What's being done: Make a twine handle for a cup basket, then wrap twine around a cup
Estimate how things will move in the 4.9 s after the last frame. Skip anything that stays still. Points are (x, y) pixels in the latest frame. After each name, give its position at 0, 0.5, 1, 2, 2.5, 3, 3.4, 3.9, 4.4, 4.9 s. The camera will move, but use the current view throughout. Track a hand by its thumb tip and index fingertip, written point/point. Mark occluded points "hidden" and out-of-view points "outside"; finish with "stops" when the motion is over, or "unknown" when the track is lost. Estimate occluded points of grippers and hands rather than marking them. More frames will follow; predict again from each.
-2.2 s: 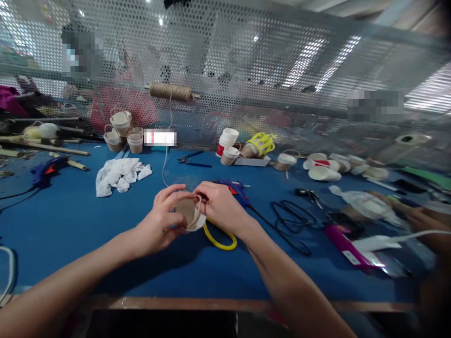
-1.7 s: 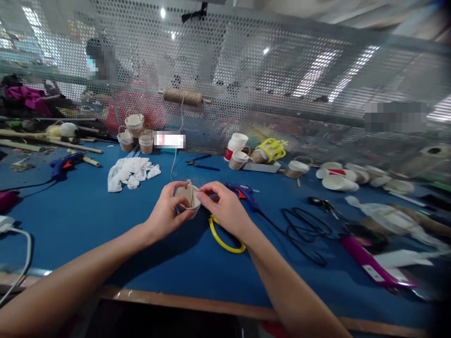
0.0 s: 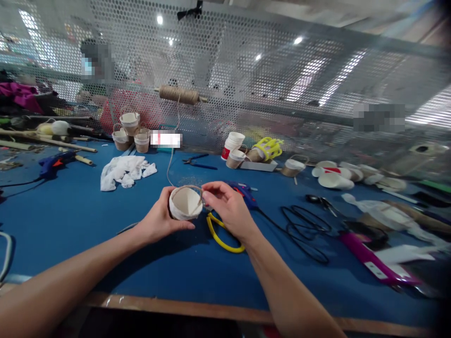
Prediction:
twine-wrapped cup basket with handle: (186, 205) (188, 207) (195, 212) (194, 211) (195, 210) (196, 210) (188, 201) (189, 206) (197, 219) (187, 200)
left hand: (195, 224)/(182, 192) (195, 225)/(189, 191) (183, 221)/(188, 219) (186, 220)/(184, 226) (188, 220)/(186, 224) (190, 225)/(189, 226) (187, 209)/(182, 204) (195, 227)/(189, 195) (198, 250)/(199, 207) (189, 220)/(183, 186)
right hand: (203, 193)/(202, 188) (200, 204)/(202, 212) (208, 206)/(209, 212) (203, 202)/(207, 210) (201, 202)/(206, 209) (202, 201)/(205, 206) (201, 196)/(200, 196) (200, 195)/(197, 193) (198, 203)/(199, 207) (203, 193)/(203, 199)

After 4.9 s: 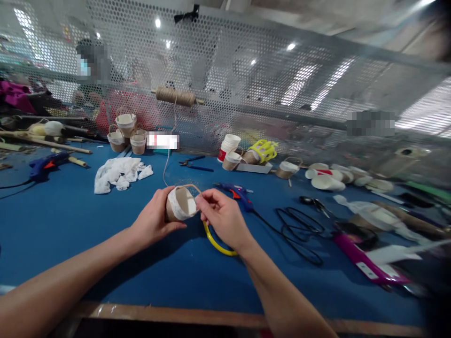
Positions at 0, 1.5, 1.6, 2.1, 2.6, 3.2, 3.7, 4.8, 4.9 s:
twine-wrapped cup basket with handle: (180, 204) (176, 200) (175, 198) (212, 176) (235, 157) (217, 154) stops
white paper cup with red print: (231, 142) (231, 142) (231, 142) (231, 142) (231, 142) hidden hidden (227, 117) (211, 131)
left hand: (184, 223)/(178, 189) (186, 221)/(180, 189) (186, 218)/(176, 188) (174, 198)/(174, 191) (172, 199)/(171, 197) (175, 204)/(172, 214) (176, 206)/(175, 215) (169, 208)/(167, 207) (162, 207)/(159, 202)
right hand: (197, 196)/(198, 202) (187, 210)/(184, 181) (191, 196)/(190, 176) (225, 153)/(222, 157) (243, 147)/(246, 144) (221, 144)/(223, 141) unknown

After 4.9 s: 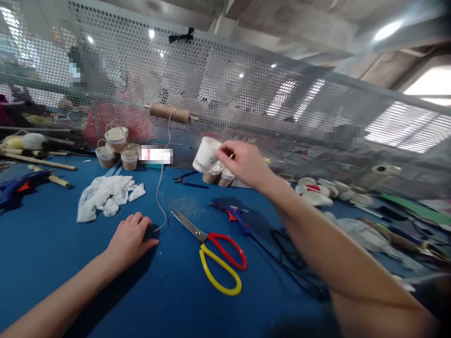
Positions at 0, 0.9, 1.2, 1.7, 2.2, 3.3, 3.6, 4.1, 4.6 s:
twine-wrapped cup basket with handle: (211, 175) (211, 175) (211, 175) (211, 175) (220, 168) (235, 182) (239, 186) stops
white paper cup with red print: (206, 155) (166, 230) (166, 230) (166, 230) (166, 230) (166, 230) (165, 230) (172, 234) (168, 245)
strand of jute twine: (157, 194) (158, 183) (155, 186) stops
left hand: (153, 235)/(151, 228) (147, 209)/(151, 209) (148, 211)/(150, 212) (151, 214)/(154, 214) (154, 220)/(156, 212) (158, 228)/(158, 210) (170, 245)/(163, 205) (173, 237)/(170, 221) (160, 236)/(156, 230)
right hand: (217, 153)/(218, 157) (212, 167)/(214, 162) (216, 157)/(219, 153) (214, 160)/(216, 157) (225, 157)/(226, 152) unknown

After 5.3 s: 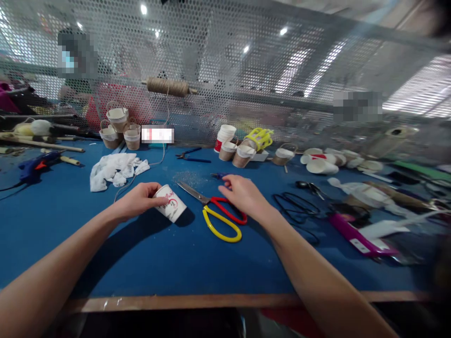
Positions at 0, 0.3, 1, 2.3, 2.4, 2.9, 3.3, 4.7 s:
white paper cup with red print: (170, 203) (170, 196) (170, 199) (170, 198) (170, 198) (169, 198) (168, 196) (169, 188)
blue hot glue gun: (224, 178) (233, 180) (217, 193) (217, 198) (216, 198) (215, 198) (217, 195) (222, 188)
left hand: (171, 200)/(167, 201) (169, 198)/(167, 196) (171, 193)/(174, 197) (172, 194)/(174, 198) (173, 194)/(174, 198) (173, 194)/(174, 197) (171, 193)/(173, 194) (170, 189)/(171, 186)
right hand: (221, 188)/(223, 183) (234, 185)/(236, 183) (210, 208)/(212, 212) (211, 212)/(215, 218) (210, 213)/(215, 219) (209, 211)/(215, 218) (209, 209)/(223, 219) (213, 203)/(224, 215)

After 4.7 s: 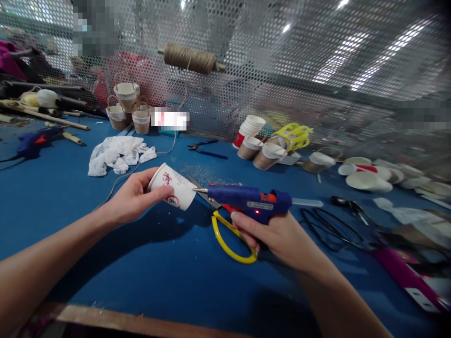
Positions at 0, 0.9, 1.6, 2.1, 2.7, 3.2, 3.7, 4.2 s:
right hand: (229, 215)/(241, 232) (231, 213)/(243, 230) (231, 215)/(248, 234) (233, 212)/(237, 224) (228, 216)/(235, 229) (225, 221)/(233, 232) (232, 211)/(236, 228) (236, 206)/(241, 229)

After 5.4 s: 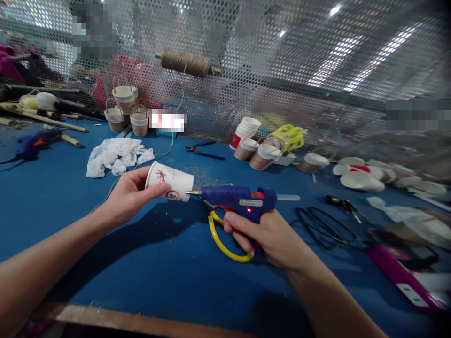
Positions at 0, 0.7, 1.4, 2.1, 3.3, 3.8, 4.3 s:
white paper cup with red print: (171, 182) (172, 184) (169, 184) (168, 181) (172, 187) (176, 200) (173, 196)
blue hot glue gun: (238, 200) (244, 193) (246, 199) (241, 202) (260, 181) (247, 179) (238, 172)
left hand: (169, 185)/(172, 177) (170, 195)/(175, 186) (171, 181)/(172, 176) (169, 181)/(169, 174) (172, 188)/(172, 179) (176, 193)/(174, 194) (173, 190)/(172, 189)
right hand: (223, 212)/(227, 229) (230, 204)/(232, 224) (227, 210)/(225, 224) (223, 214)/(225, 227) (240, 191)/(234, 202) (238, 181)/(240, 190) (239, 177)/(244, 174)

